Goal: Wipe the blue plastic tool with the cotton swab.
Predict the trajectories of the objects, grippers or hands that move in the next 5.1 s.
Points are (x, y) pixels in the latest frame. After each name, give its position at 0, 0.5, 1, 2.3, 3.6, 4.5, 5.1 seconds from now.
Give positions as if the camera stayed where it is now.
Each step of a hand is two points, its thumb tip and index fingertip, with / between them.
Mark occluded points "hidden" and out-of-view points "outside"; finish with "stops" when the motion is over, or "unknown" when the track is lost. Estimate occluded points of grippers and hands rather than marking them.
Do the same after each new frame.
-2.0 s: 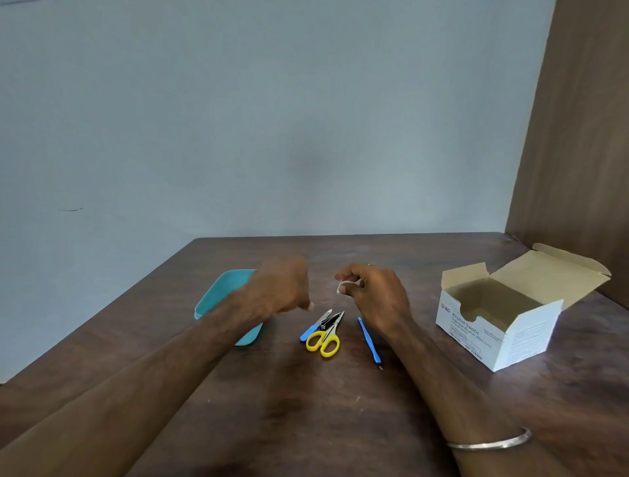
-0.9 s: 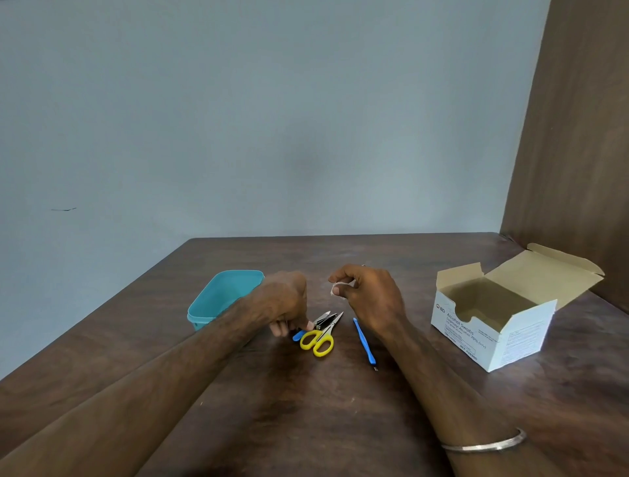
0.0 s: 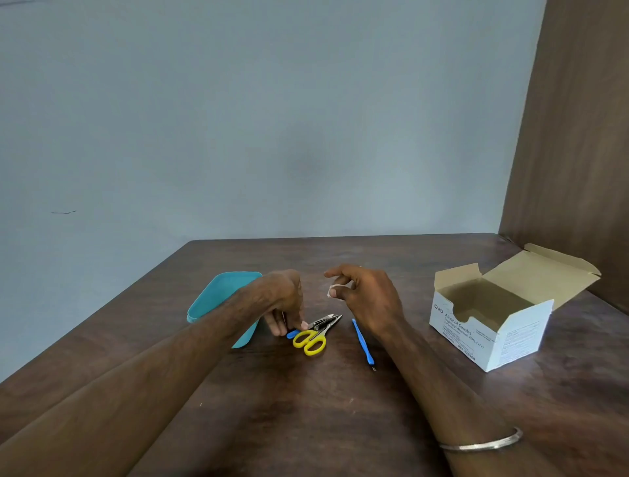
white alcohol swab: (336, 287) (336, 287) (328, 294) (332, 280) (337, 274) (334, 275) (331, 273)
metal nail file with blue plastic handle: (310, 326) (303, 318) hidden (332, 278) (326, 285) (322, 286) (320, 285)
left hand: (303, 326)/(295, 321) (302, 317)/(298, 310) (316, 293)/(309, 294) (325, 288)/(334, 280) (318, 287)/(327, 278) (313, 284)/(327, 282) (309, 282)/(324, 277)
right hand: (331, 289)/(326, 274) (330, 290)/(325, 276) (326, 300)/(321, 295) (328, 280)/(337, 265) (334, 274)/(332, 272) stops

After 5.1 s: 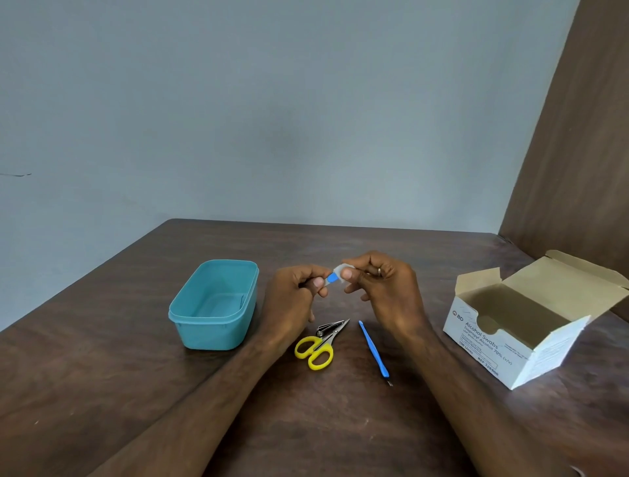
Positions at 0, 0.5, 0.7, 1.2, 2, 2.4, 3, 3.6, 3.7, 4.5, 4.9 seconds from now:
white alcohol swab: (342, 269) (341, 268) (344, 265) (337, 273) (339, 266) (352, 255) (340, 270) (351, 284) (348, 290) (337, 282) (351, 256)
metal nail file with blue plastic handle: (326, 282) (329, 282) (331, 284) (332, 279) (326, 280) (335, 280) (335, 273) (330, 272) (330, 274) (322, 269) (332, 267)
left hand: (313, 278)/(331, 273) (317, 282)/(336, 283) (318, 279)/(337, 278) (316, 278)/(337, 282) (316, 277)/(334, 280) (325, 272)/(341, 273) (324, 275)/(334, 274) (322, 269)/(334, 266) (321, 271)/(333, 266) (318, 260)/(319, 249) (329, 270)/(338, 257)
right hand: (342, 269)/(342, 266) (340, 270)/(346, 269) (344, 265)/(341, 266) (335, 274)/(342, 268) (339, 269)/(339, 262) (354, 256)/(348, 256) (340, 269)/(346, 256) (348, 282)/(342, 275) (346, 290)/(340, 277) (336, 279)/(329, 280) (354, 255)/(349, 256)

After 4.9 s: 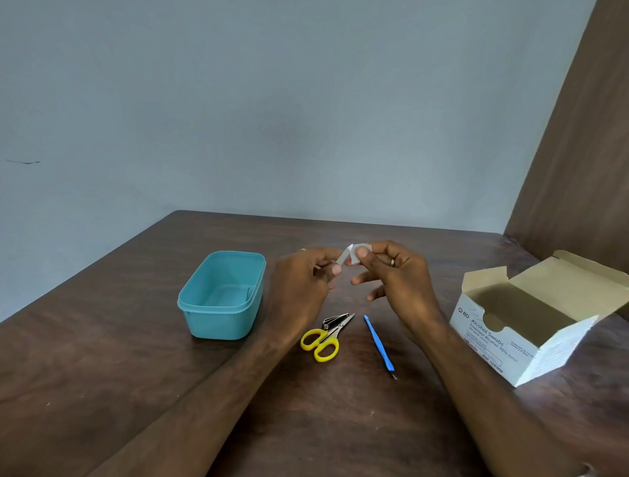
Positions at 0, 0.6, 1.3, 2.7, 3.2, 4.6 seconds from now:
metal nail file with blue plastic handle: (340, 261) (338, 264) (343, 267) (347, 275) (354, 280) (352, 279)
left hand: (337, 263)/(346, 251) (335, 267)/(342, 257) (340, 269)/(344, 255) (342, 280)/(349, 264) (348, 278)/(360, 273) (348, 286)/(354, 273)
right hand: (362, 250)/(356, 250) (357, 262)/(348, 255) (357, 254)/(351, 254) (362, 254)/(362, 249) (369, 251)/(369, 246) (370, 251)/(370, 247)

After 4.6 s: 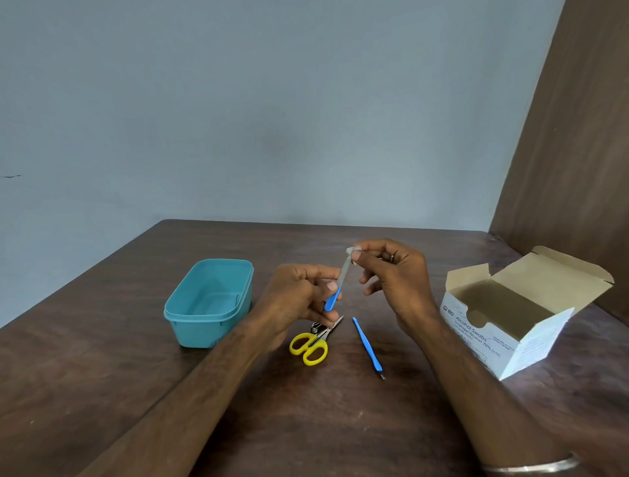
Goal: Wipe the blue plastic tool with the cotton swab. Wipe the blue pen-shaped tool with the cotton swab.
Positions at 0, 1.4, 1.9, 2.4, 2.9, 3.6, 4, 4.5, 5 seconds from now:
white alcohol swab: (353, 251) (348, 277) (347, 276) (357, 270) (359, 268) (353, 257) (347, 249) stops
metal nail file with blue plastic handle: (339, 282) (220, 296) hidden hidden hidden hidden hidden hidden hidden
blue pen-shaped cuticle tool: (368, 347) (368, 347) (368, 347) (368, 347) (364, 346) (334, 265) (333, 267) (333, 270) (331, 277)
left hand: (334, 289)/(340, 276) (231, 280)/(225, 285) (226, 289)/(225, 292) (335, 291)/(316, 293) (374, 342)/(353, 350) (331, 265)/(335, 279) (326, 267)/(330, 277) (327, 268)/(331, 278) (324, 282)/(335, 286)
right hand: (355, 253)/(355, 249) (345, 279)/(343, 273) (340, 280)/(337, 276) (357, 269)/(352, 268) (356, 267)/(354, 265) (358, 251)/(352, 254) (354, 252)/(344, 252) (352, 249)/(342, 251) (348, 245)/(340, 253)

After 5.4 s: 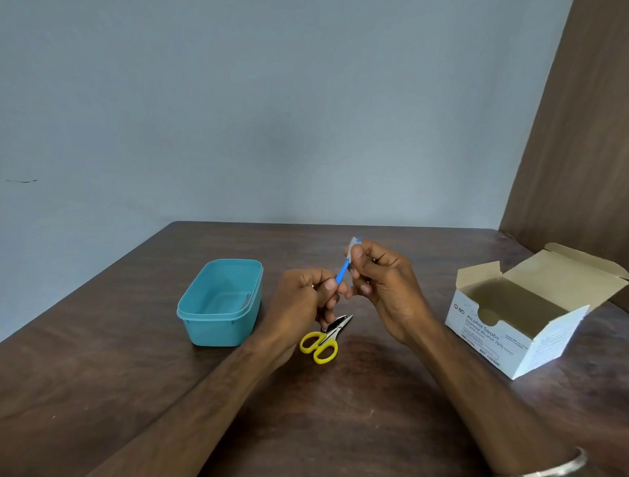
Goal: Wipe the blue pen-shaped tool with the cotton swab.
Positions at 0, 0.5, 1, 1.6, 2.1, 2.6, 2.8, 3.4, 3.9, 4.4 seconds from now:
white alcohol swab: (352, 247) (339, 254) (334, 267) (317, 276) (313, 286) (316, 283) (319, 281) (329, 278) (343, 265) (363, 241)
blue pen-shaped cuticle tool: (340, 277) (336, 270) (337, 279) (325, 288) (308, 266) (303, 260) (303, 259) (304, 259) (313, 250) (313, 239)
left hand: (327, 281)/(345, 293) (325, 280)/(341, 290) (319, 250)/(330, 251) (320, 244)/(322, 249) (303, 232)/(300, 237) (295, 227)/(285, 236) (291, 225)/(283, 235) (287, 225)/(272, 222) (297, 246)/(300, 236) (306, 243)/(308, 241)
right hand: (349, 250)/(341, 255) (339, 257)/(327, 259) (336, 263)/(330, 276) (319, 274)/(311, 284) (313, 284)/(308, 291) (316, 281)/(312, 283) (318, 279)/(317, 284) (327, 277)/(325, 282) (345, 264)/(340, 274) (366, 245)/(361, 248)

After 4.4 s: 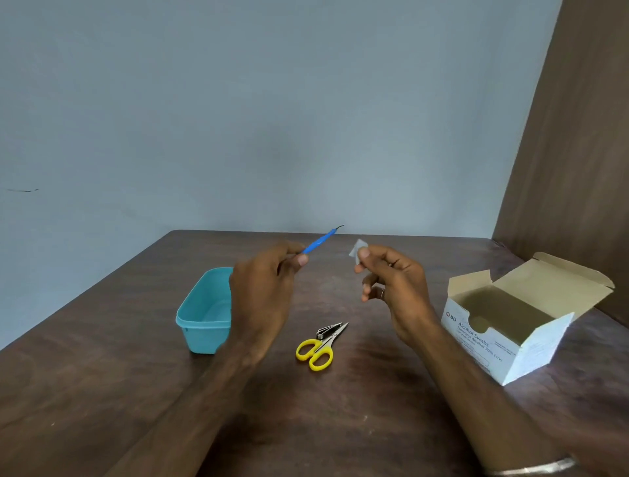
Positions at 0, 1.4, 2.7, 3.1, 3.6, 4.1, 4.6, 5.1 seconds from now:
white alcohol swab: (358, 250) (330, 269) (335, 272) (369, 249) (382, 244) (344, 271) (340, 275) (340, 275)
blue pen-shaped cuticle tool: (310, 248) (330, 279) (311, 262) (332, 263) (328, 253) (251, 224) (237, 247) (234, 291)
left hand: (302, 252)/(305, 250) (325, 264)/(324, 250) (298, 239)/(292, 240) (318, 261)/(317, 265) (311, 256)/(311, 258) (233, 223)/(231, 222) (224, 223)/(222, 218) (241, 265)/(244, 268)
right hand: (361, 254)/(356, 257) (329, 268)/(323, 274) (334, 273)/(332, 274) (371, 251)/(366, 251) (383, 247)/(377, 252) (345, 269)/(347, 277) (343, 274)/(343, 282) (343, 276)/(339, 264)

